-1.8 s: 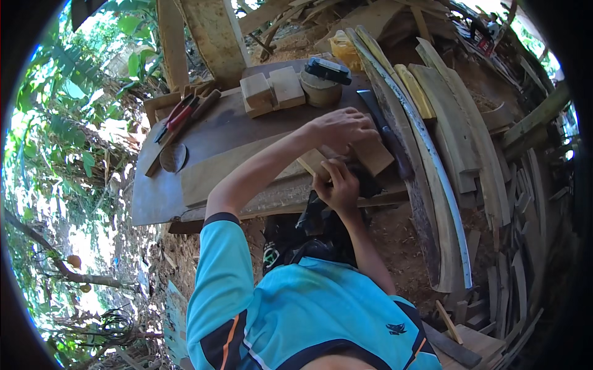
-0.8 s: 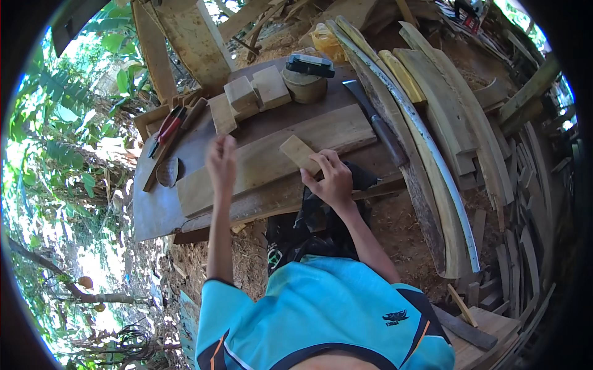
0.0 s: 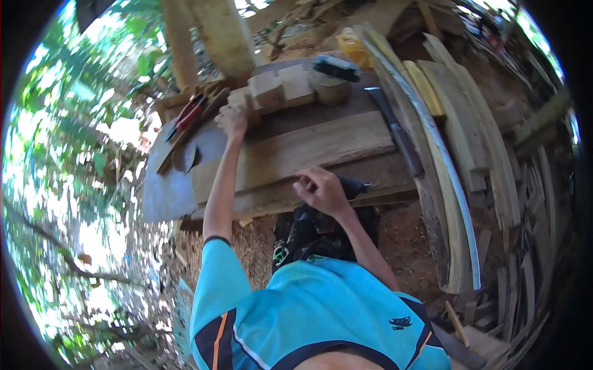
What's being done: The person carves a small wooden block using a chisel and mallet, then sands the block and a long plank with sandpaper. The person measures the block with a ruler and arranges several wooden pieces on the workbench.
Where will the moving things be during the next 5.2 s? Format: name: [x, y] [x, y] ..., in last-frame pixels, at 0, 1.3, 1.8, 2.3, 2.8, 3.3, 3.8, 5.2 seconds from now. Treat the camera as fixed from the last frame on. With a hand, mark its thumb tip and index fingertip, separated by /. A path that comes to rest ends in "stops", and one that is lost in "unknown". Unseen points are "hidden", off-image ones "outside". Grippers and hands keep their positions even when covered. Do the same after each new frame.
dark cloth: [348, 189] [232, 158] [328, 118] [341, 115] [355, 120] stops
round sandpaper disc: [185, 157] [185, 157] [185, 157] [176, 165] [240, 174] [276, 172] [257, 175] [226, 172]
left hand: [232, 105]/[224, 107] [189, 189]/[188, 179] [205, 192]/[194, 183] [168, 163]/[171, 156] [264, 168]/[247, 145] [285, 167]/[275, 144] [263, 163]/[254, 150] [234, 166]/[224, 149]
right hand: [295, 188]/[297, 176] [243, 173]/[242, 152] [338, 132]/[339, 117] [346, 122]/[353, 111] [331, 134]/[333, 121] [334, 142]/[335, 124] [333, 146]/[334, 124] [323, 149]/[320, 126]

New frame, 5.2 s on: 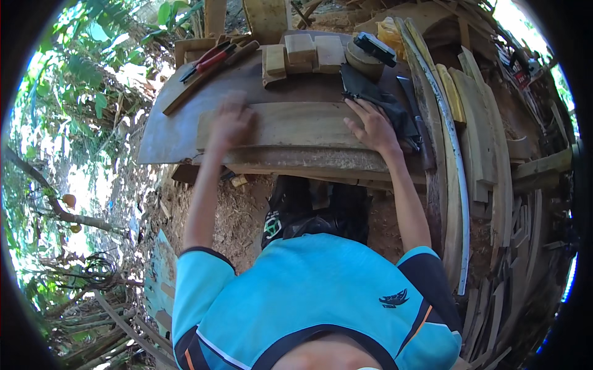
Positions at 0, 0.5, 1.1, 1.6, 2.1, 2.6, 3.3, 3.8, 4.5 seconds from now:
round sandpaper disc: [237, 122] [249, 132] [262, 132] [245, 137] [234, 131] [222, 137] [223, 128] [385, 96] [329, 110]
long wooden plank: [296, 125] [296, 125] [296, 125] [296, 125] [296, 125] [296, 125] [296, 125] [282, 120] [277, 129]
left hand: [246, 118]/[239, 99] [250, 120]/[243, 100] [253, 108]/[256, 95] [197, 114]/[197, 107] [196, 115]/[201, 111] [192, 113]/[201, 113] [195, 111]/[201, 112] [186, 119]/[177, 115] [152, 130]/[161, 132]
right hand: [344, 121]/[345, 98] [347, 121]/[347, 99] [271, 138]/[264, 109] [230, 156]/[226, 123] [228, 135]/[220, 117] [215, 140]/[209, 117] [217, 138]/[213, 111] [368, 103]/[377, 74] [298, 106]/[310, 107]

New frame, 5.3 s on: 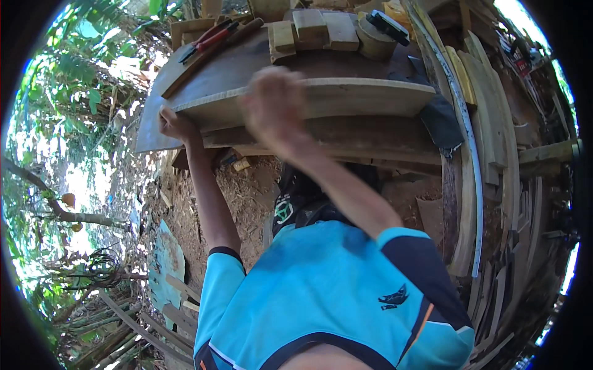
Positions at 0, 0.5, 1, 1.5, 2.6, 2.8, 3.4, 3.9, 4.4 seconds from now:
round sandpaper disc: [273, 90] [377, 86] [225, 100] [355, 93] [278, 132] [319, 114] [325, 109] [288, 99] [201, 112]
long wooden plank: [306, 99] [295, 102] [302, 103] [295, 109] [234, 159] [240, 161] [283, 101] [289, 98] [296, 97]
left hand: [164, 107]/[175, 116] [160, 112]/[172, 121] [161, 113]/[173, 120] [164, 118]/[175, 123] [105, 303]/[102, 278] [116, 295]/[116, 274] [157, 124]/[164, 119] [313, 82]/[310, 62] [205, 102]/[197, 91]
right hand: [247, 98]/[256, 81] [351, 90]/[355, 71] [212, 110]/[229, 101] [328, 94]/[336, 93] [292, 130]/[274, 102] [304, 128]/[291, 99] [317, 113]/[316, 87] [306, 71]/[305, 56] [352, 80]/[356, 67]

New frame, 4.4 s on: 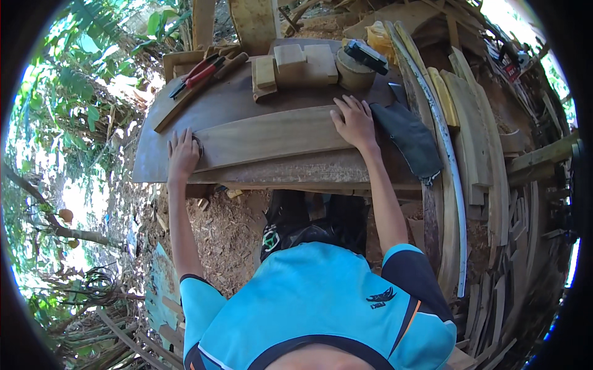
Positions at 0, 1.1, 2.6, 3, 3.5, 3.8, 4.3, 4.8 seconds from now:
round sandpaper disc: [190, 148] [288, 133] [215, 149] [229, 143] [182, 148] [275, 143] [249, 135] [193, 152]
long wooden plank: [276, 135] [260, 137] [275, 143] [274, 142] [268, 144] [277, 141] stops
left hand: [193, 139]/[186, 126] [305, 130]/[282, 110] [261, 151]/[255, 125] [236, 142]/[230, 122] [204, 143]/[199, 127] [282, 143]/[275, 127] [250, 132]/[251, 115] [204, 146]/[201, 130]
right hand: [332, 112]/[336, 98] [337, 112]/[340, 98] [331, 168]/[337, 117] [334, 170]/[342, 119] stops

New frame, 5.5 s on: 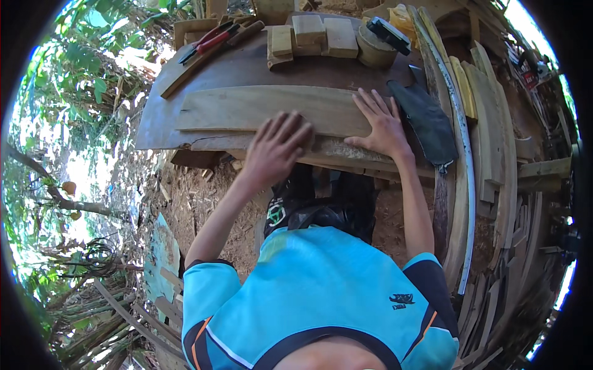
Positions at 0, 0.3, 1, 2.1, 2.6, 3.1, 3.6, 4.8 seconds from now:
round sandpaper disc: [292, 137] [204, 124] [213, 116] [237, 77] [318, 98] [354, 121] [281, 112] [370, 110]
long wooden plank: [285, 108] [288, 111] [296, 110] [295, 87] [286, 118] [284, 121] [300, 127] [304, 122]
left hand: [278, 139]/[284, 117] [222, 120]/[222, 102] [215, 121]/[213, 104] [250, 79]/[253, 66] [313, 102]/[312, 87] [338, 125]/[340, 106] [268, 126]/[270, 104] [202, 107]/[205, 116]
right hand: [347, 144]/[358, 96] [350, 145]/[358, 95] [346, 144]/[353, 95] [360, 92]/[369, 86] [366, 96]/[379, 102] [384, 114]/[389, 121] [295, 134]/[277, 113] [389, 132]/[397, 111]

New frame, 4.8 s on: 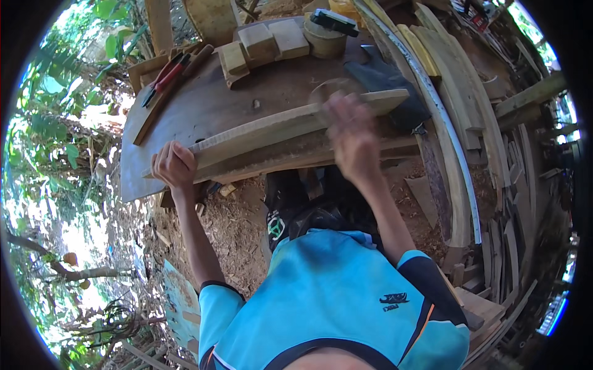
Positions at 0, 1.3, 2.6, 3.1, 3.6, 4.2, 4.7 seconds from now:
round sandpaper disc: [335, 99] [264, 102] [210, 127] [209, 155] [212, 145] [220, 149] [175, 161]
long wooden plank: [276, 129] [261, 118] [254, 129] [258, 127] [265, 119] [264, 125] [267, 125]
left hand: [175, 144]/[180, 153] [193, 114]/[189, 127] [166, 155]/[165, 143] [169, 155]/[167, 143] [208, 161]/[199, 138] [230, 146]/[225, 122] [187, 152]/[184, 140]
right hand: [360, 114]/[362, 91] [270, 128]/[261, 109] [210, 155]/[201, 154] [207, 157]/[200, 156] [215, 138]/[205, 127] [305, 91]/[303, 82] [306, 90]/[304, 82]

